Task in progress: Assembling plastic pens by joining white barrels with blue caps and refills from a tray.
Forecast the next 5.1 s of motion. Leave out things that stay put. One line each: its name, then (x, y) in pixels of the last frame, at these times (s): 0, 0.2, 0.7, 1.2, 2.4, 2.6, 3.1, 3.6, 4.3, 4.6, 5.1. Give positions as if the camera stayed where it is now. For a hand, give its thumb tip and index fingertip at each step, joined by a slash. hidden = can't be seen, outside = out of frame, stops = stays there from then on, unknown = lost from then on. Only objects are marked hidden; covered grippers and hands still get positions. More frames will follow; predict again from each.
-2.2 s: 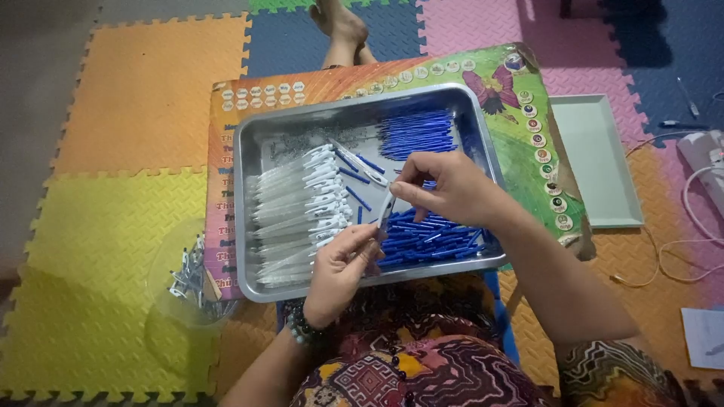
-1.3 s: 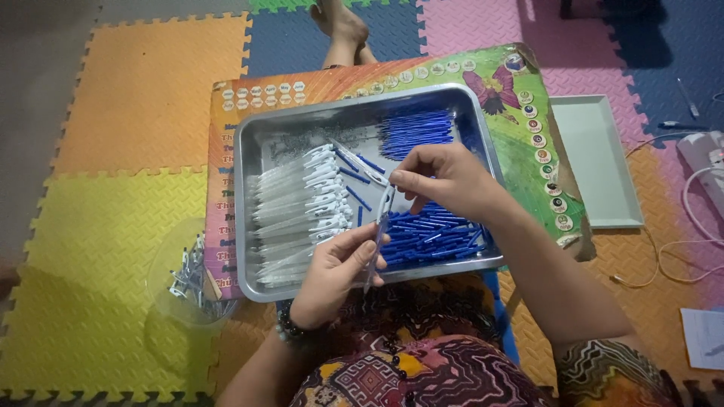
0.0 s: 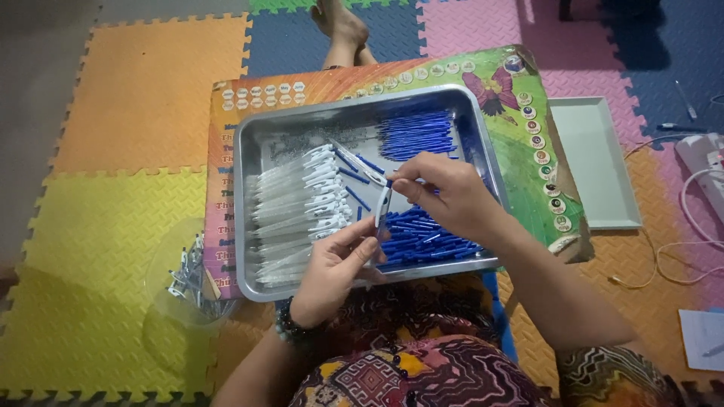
white pen with blue refill: (378, 224) (378, 224) (337, 217) (98, 259) hidden hidden hidden hidden hidden hidden hidden
white pen barrel with clip: (358, 163) (358, 163) (358, 163) (358, 163) (354, 166) (361, 172) (344, 145) (324, 145) (360, 168) (359, 171) (350, 176)
left hand: (373, 240)/(378, 215) (373, 240)/(378, 214) (337, 222)/(346, 206) (115, 265)/(105, 258) (309, 204)/(318, 182) (324, 189)/(333, 168) (343, 162)/(343, 137) (335, 161)/(321, 137) (361, 183)/(358, 148) (360, 183)/(359, 150) (350, 183)/(355, 136)
right hand: (399, 181)/(394, 182) (396, 190)/(391, 192) (418, 162)/(411, 151) (389, 155)/(388, 150) (374, 174)/(382, 169) (382, 183)/(389, 173) (387, 138)/(383, 119) (354, 158)/(360, 153) (372, 132)/(366, 130) (373, 140)/(366, 139) (411, 156)/(409, 151)

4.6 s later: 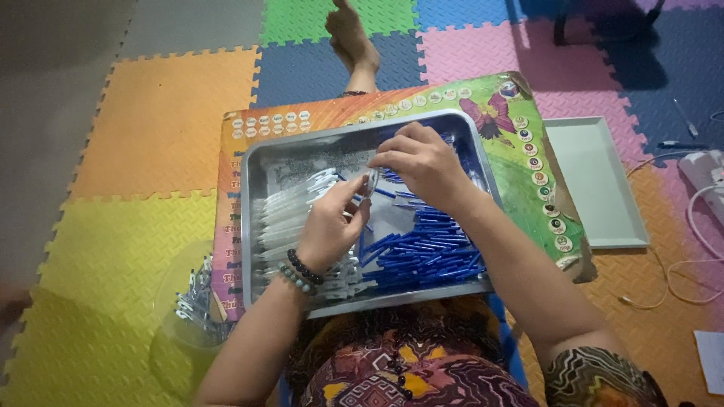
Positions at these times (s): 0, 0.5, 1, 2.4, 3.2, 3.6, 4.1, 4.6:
thin blue ink refill: hidden hidden hidden (413, 117) (382, 156) hidden hidden hidden
blue pen plunger cap: (384, 193) (384, 193) (384, 193) (384, 193) (384, 193) (383, 189) (392, 169) (392, 135)
left hand: (368, 202)/(368, 170) (359, 202)/(364, 157) (356, 200)/(362, 155) (365, 206)/(366, 160) (373, 210)/(374, 164) (360, 193)/(347, 146) stops
right hand: (381, 161)/(375, 160) (418, 176)/(416, 171) (413, 168)/(411, 158) (391, 145)/(390, 135) (392, 142)/(383, 130) (391, 185)/(392, 184) (388, 175)/(384, 168) (396, 146)/(392, 120)

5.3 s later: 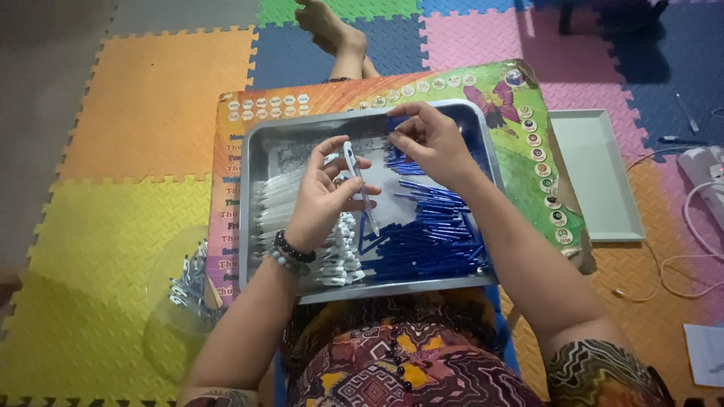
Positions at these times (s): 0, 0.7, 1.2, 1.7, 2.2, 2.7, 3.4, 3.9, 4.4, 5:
white pen barrel with clip: (359, 184) (365, 178) (366, 168) (376, 164) (376, 162) (382, 197) (339, 164) (320, 138) (309, 132) (309, 133)
thin blue ink refill: hidden hidden hidden hidden hidden hidden hidden (372, 164) (383, 167) (390, 162)
left hand: (356, 180)/(343, 136) (367, 183)/(351, 133) (371, 179)/(360, 147) (378, 181)/(368, 151) (377, 182)/(372, 158) (379, 192)/(377, 152) (333, 161)/(355, 162) (320, 135)/(327, 132) (308, 135)/(299, 114) (302, 137)/(303, 122)
right hand: (395, 139)/(391, 114) (399, 136)/(385, 126) (382, 142)/(373, 135) (380, 151)/(375, 142) (387, 144)/(376, 134) (396, 127)/(386, 149) (377, 180)/(358, 178) (393, 178)/(374, 175) (393, 176)/(379, 173) (395, 170)/(381, 167)

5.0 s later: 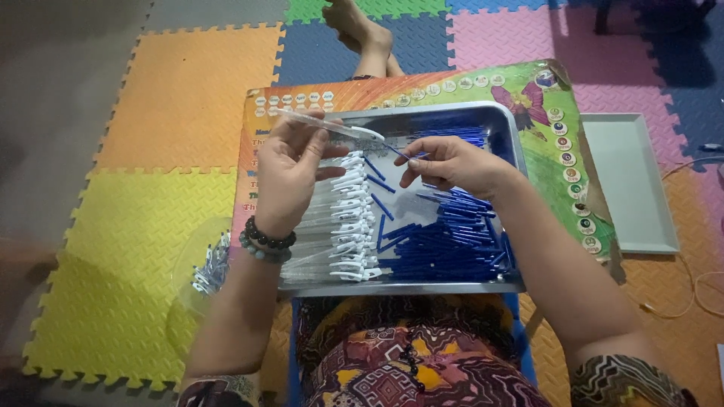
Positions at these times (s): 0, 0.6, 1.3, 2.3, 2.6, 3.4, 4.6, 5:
white pen barrel with clip: (328, 125) (355, 173) (386, 160) (320, 158) (346, 143) (395, 191) (384, 185) (386, 190)
thin blue ink refill: (407, 157) (427, 126) (438, 95) hidden hidden (413, 141) (438, 141) (387, 167)
left hand: (321, 130)/(322, 115) (385, 172)/(378, 165) (388, 164)/(387, 161) (334, 158)/(333, 146) (360, 172)/(362, 151) (396, 204)/(399, 176) (389, 199)/(391, 172) (388, 199)/(393, 177)
right hand: (413, 166)/(399, 162) (441, 142)/(431, 134) (449, 120)/(436, 121) (397, 220)/(408, 207) (410, 197)/(410, 193) (412, 151)/(408, 148) (432, 131)/(434, 108) (388, 162)/(385, 160)

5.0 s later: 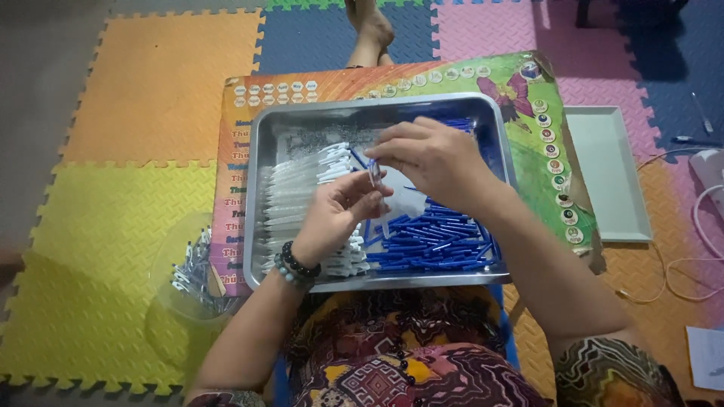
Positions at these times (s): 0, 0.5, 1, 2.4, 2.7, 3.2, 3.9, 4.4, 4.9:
white pen barrel with clip: (376, 184) (380, 191) (385, 197) (381, 201) (370, 192) (383, 197) (388, 203) (385, 197) (383, 198)
thin blue ink refill: (377, 162) (421, 109) (410, 120) hidden hidden hidden hidden hidden hidden
blue pen plunger cap: hidden hidden hidden (388, 165) (375, 164) (406, 122) (404, 145) (396, 146) (394, 149)
left hand: (377, 194)/(383, 171) (378, 197)/(385, 176) (386, 208)/(393, 185) (382, 201)/(386, 182) (368, 190)/(375, 174) (383, 198)/(385, 177) (392, 208)/(394, 184) (387, 208)/(384, 168) (385, 209)/(384, 171)
right hand: (378, 156)/(375, 154) (415, 101)/(415, 90) (413, 108)/(416, 86) (406, 129)/(388, 104) (391, 150)/(371, 149) (399, 142)/(404, 106) (402, 139)/(407, 120) (394, 149)/(395, 126) (393, 151)/(392, 129)

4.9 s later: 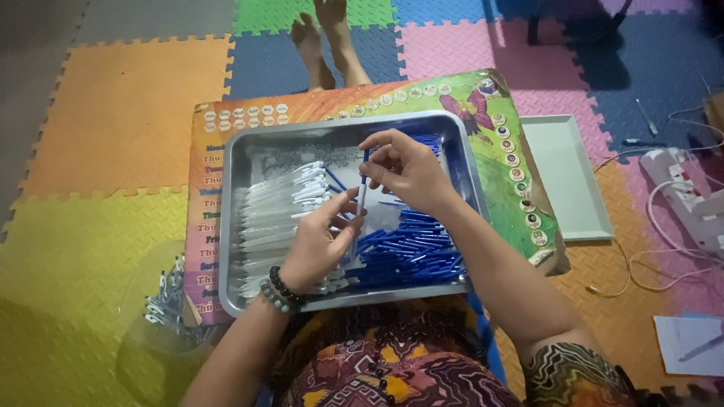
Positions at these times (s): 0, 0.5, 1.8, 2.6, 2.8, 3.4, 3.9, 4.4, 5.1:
white pen barrel with clip: (359, 213) (356, 210) (353, 209) (358, 205) (358, 205) (359, 206) (359, 207) (363, 210) (328, 191)
left hand: (360, 223)/(358, 186) (357, 218)/(356, 188) (350, 209)/(356, 185) (352, 211)/(357, 196) (352, 213)/(356, 196) (352, 216)/(357, 201) (352, 215)/(357, 199) (357, 220)/(362, 201) (325, 212)/(330, 195)
right hand: (365, 167)/(363, 146) (367, 163)/(364, 145) (371, 157)/(364, 155) (377, 152)/(372, 156) (374, 154)/(372, 158) (375, 161)/(374, 166) (373, 157)/(378, 165) (376, 159)/(385, 168) (381, 139)/(376, 147)

